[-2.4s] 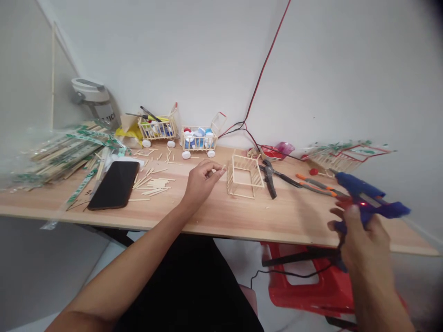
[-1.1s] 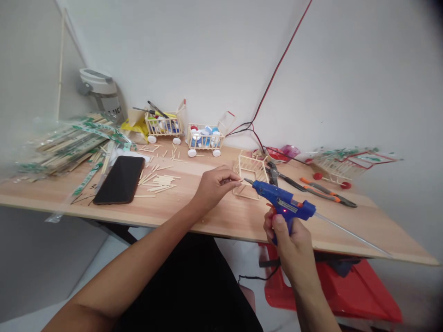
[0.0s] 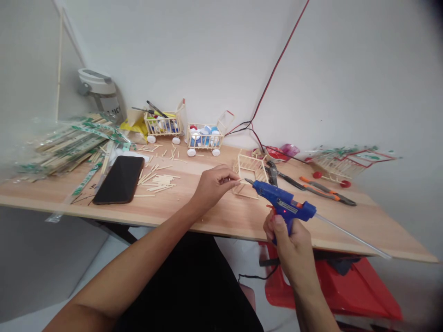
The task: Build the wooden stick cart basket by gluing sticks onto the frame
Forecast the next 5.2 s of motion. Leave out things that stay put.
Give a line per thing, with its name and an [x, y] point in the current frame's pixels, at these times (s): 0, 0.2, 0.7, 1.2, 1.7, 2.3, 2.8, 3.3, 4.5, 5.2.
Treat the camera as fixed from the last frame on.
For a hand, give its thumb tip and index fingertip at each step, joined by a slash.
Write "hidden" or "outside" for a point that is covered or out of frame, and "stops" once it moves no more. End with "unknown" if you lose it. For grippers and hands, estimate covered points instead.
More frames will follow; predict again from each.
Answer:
blue hot glue gun: [284, 203] [285, 203] [284, 205] [284, 203] [285, 203] [288, 203] [287, 204] [287, 203] hidden [332, 200]

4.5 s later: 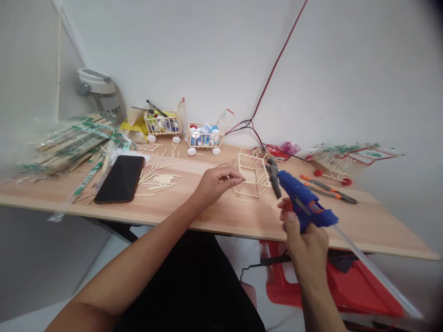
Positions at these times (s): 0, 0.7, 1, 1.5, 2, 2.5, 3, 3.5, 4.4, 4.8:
short wooden stick: [243, 180] [239, 175] [241, 176] [255, 193] [256, 195] [253, 191] [251, 189] [254, 185] [253, 180] [253, 181]
left hand: [243, 180]/[244, 182] [241, 177]/[240, 178] [244, 180]/[242, 180] [256, 192]/[253, 191] [259, 197]/[257, 196] [241, 177]/[247, 175] [243, 182]/[246, 182] [250, 176]/[250, 178] stops

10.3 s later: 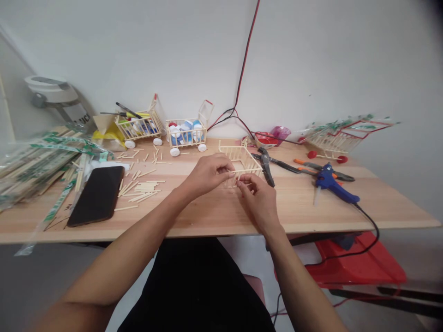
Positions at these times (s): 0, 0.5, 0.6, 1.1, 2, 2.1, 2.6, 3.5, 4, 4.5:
blue hot glue gun: [328, 180] [328, 180] [328, 180] [328, 181] [321, 203] [292, 207] [270, 203] stops
right hand: [239, 181]/[238, 181] [242, 181]/[240, 180] [267, 180]/[262, 179] [327, 191]/[336, 181] [305, 211]/[297, 210] [284, 216]/[277, 215] [263, 210]/[262, 223] [263, 210]/[264, 222] stops

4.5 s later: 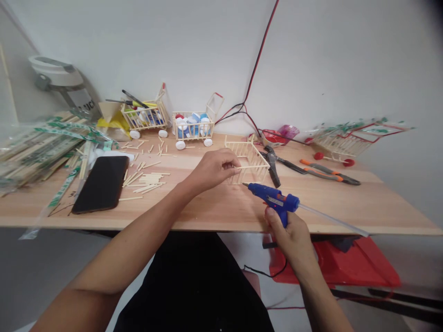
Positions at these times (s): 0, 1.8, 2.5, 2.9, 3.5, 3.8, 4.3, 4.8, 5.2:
blue hot glue gun: [277, 200] [274, 204] [275, 204] [276, 203] [286, 197] [339, 190] [341, 176] [335, 180] [331, 180]
right hand: [269, 208]/[267, 217] [263, 210]/[261, 206] [263, 210]/[261, 205] [265, 209]/[263, 210] [278, 204]/[270, 214] [329, 199]/[306, 198] [334, 184]/[343, 175] [327, 186]/[338, 174] [310, 180]/[306, 180]

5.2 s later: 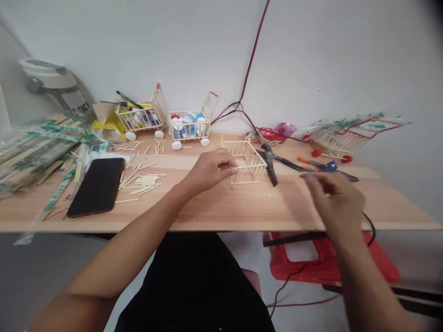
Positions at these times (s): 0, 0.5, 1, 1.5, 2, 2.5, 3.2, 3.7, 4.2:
blue hot glue gun: [330, 169] [330, 169] [330, 169] [330, 169] [330, 169] [330, 169] [330, 169] [343, 178] hidden
right hand: [308, 178]/[303, 178] [242, 178]/[242, 179] [241, 177]/[241, 182] [243, 177]/[243, 182] [241, 178]/[242, 182] [252, 177]/[250, 177] [332, 189]/[340, 177] [332, 185]/[345, 180] [312, 200]/[305, 209]

